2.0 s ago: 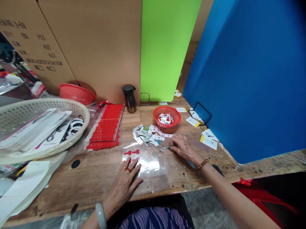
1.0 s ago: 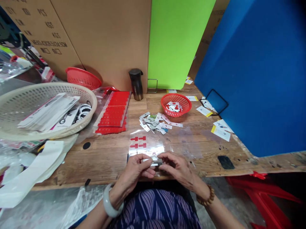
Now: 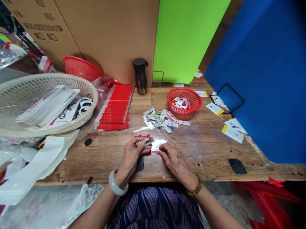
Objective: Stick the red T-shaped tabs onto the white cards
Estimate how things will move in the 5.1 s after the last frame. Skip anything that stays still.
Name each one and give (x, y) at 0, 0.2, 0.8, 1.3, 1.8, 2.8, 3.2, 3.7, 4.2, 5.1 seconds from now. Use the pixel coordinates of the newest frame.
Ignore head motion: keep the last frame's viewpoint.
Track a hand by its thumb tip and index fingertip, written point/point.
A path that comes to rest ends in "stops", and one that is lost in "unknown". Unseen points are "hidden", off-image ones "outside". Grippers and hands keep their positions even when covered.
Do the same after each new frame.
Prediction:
white card with gray end: (145, 142) (147, 143) (149, 141) (148, 142) (155, 164) (157, 165) (158, 165) (158, 164) (158, 163) (155, 161)
red T-shaped tab: (155, 153) (155, 153) (155, 152) (160, 161) (161, 165) (161, 165) (162, 165) (162, 165) (162, 164) (161, 162)
left hand: (148, 141)/(145, 140) (152, 144)/(147, 141) (152, 142)/(148, 139) (151, 143)/(148, 139) (158, 165)/(157, 159) (161, 167)/(159, 160) (162, 167)/(160, 160) (161, 166)/(159, 160) (165, 164)/(160, 159) (162, 162)/(156, 156)
right hand: (162, 151)/(159, 152) (162, 151)/(160, 154) (162, 152)/(158, 155) (166, 160)/(166, 164) (167, 162)/(169, 166) (167, 164)/(168, 167) (167, 164)/(169, 168) (169, 164)/(169, 168) (168, 164)/(168, 168) (167, 162)/(165, 164)

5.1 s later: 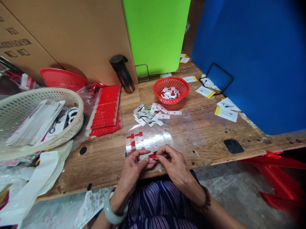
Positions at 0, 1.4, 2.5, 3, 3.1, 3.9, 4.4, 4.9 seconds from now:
white card with gray end: (148, 157) (147, 158) (153, 150) hidden hidden hidden hidden hidden
red T-shaped tab: (153, 156) (152, 157) (159, 151) hidden hidden hidden hidden hidden
white card with blue end: (175, 113) (175, 113) (175, 113) (175, 113) (174, 113) (148, 149) (131, 143) (135, 131)
clear plastic backing sheet: (145, 142) (145, 142) (145, 142) (150, 146) (151, 145) (145, 144) stops
left hand: (154, 157)/(149, 152) (152, 160)/(148, 154) (147, 154)/(148, 148) (162, 163)/(167, 153) (163, 163)/(169, 154) (148, 148)/(151, 149) (131, 143)/(130, 141) (136, 132)/(132, 130)
right hand: (160, 156)/(158, 158) (157, 155)/(156, 157) (158, 153)/(161, 149) (181, 108)/(178, 108) (181, 112)/(178, 112) (158, 149)/(154, 156) (148, 134)/(147, 135) (147, 136)/(144, 136)

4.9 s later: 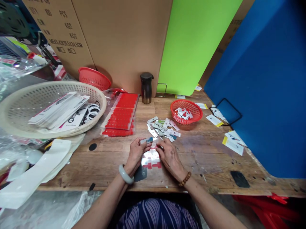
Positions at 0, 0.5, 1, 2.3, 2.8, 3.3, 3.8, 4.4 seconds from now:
white card with blue end: (146, 141) (147, 140) (149, 147) (158, 164) stops
red T-shaped tab: (156, 147) (155, 148) (163, 153) (167, 164) (167, 164) (167, 164) (166, 162) (167, 165)
left hand: (149, 141)/(145, 139) (148, 143)/(147, 139) (150, 149)/(149, 143) (160, 164)/(160, 158) (161, 164)/(160, 158) (163, 163)/(161, 159) (163, 163)/(158, 158) (163, 165)/(157, 159)
right hand: (159, 148)/(156, 147) (158, 149)/(157, 153) (165, 154)/(166, 155) (169, 164)/(169, 167) (168, 164)/(168, 166) (167, 163)/(168, 167) (166, 165)/(166, 167) (167, 164)/(166, 165)

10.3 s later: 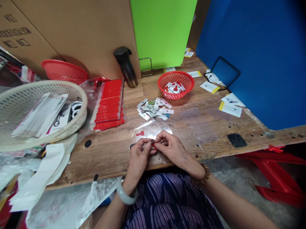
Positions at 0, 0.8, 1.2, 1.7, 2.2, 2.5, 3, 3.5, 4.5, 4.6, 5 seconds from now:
white card with blue end: (150, 146) (148, 147) (148, 148) (148, 148) (147, 149) (147, 149) (147, 148) (147, 147) (144, 148) (145, 149) (149, 151)
left hand: (155, 142)/(153, 141) (157, 144)/(154, 144) (158, 144)/(153, 142) (156, 145)/(151, 140) (155, 145)/(150, 140) (154, 146)/(149, 140) (152, 146)/(149, 140) (152, 145)/(149, 141) (150, 145)/(146, 142) (151, 144)/(147, 143) (150, 143)/(148, 143)
right hand: (155, 144)/(156, 143) (156, 145)/(156, 145) (157, 146)/(157, 146) (156, 145)/(156, 146) (157, 146)/(155, 147) (157, 146)/(155, 147) (157, 147)/(154, 146) (157, 148)/(150, 145) (163, 142)/(158, 131) (159, 140)/(153, 138) (152, 145)/(154, 147)

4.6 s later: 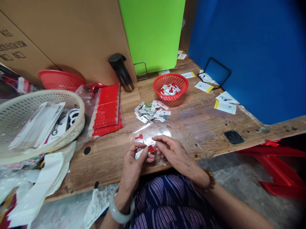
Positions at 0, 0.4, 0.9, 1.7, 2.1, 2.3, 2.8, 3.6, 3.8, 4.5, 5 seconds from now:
white card with blue end: (143, 152) (148, 154) (148, 153) (147, 153) (148, 155) (149, 154) (151, 154) (147, 151) (146, 151) hidden hidden
red T-shaped tab: (151, 149) (150, 154) (150, 152) (151, 153) (153, 156) (154, 155) (157, 154) (155, 151) (154, 149) hidden hidden
left hand: (150, 147)/(146, 146) (148, 146)/(146, 146) (146, 147)/(147, 145) (150, 149)/(147, 149) (153, 150)/(151, 152) (155, 150)/(152, 152) (154, 148)/(151, 150) (153, 148)/(147, 148) (152, 147)/(146, 147) (150, 150)/(151, 141) (160, 156)/(165, 145)
right hand: (157, 142)/(152, 141) (150, 148)/(153, 150) (152, 149)/(154, 154) (153, 153)/(155, 154) (152, 158)/(157, 158) (151, 158)/(158, 158) (161, 147)/(159, 155) (153, 154)/(154, 153) (153, 150)/(154, 152) (167, 102)/(167, 103) (170, 115)/(169, 114)

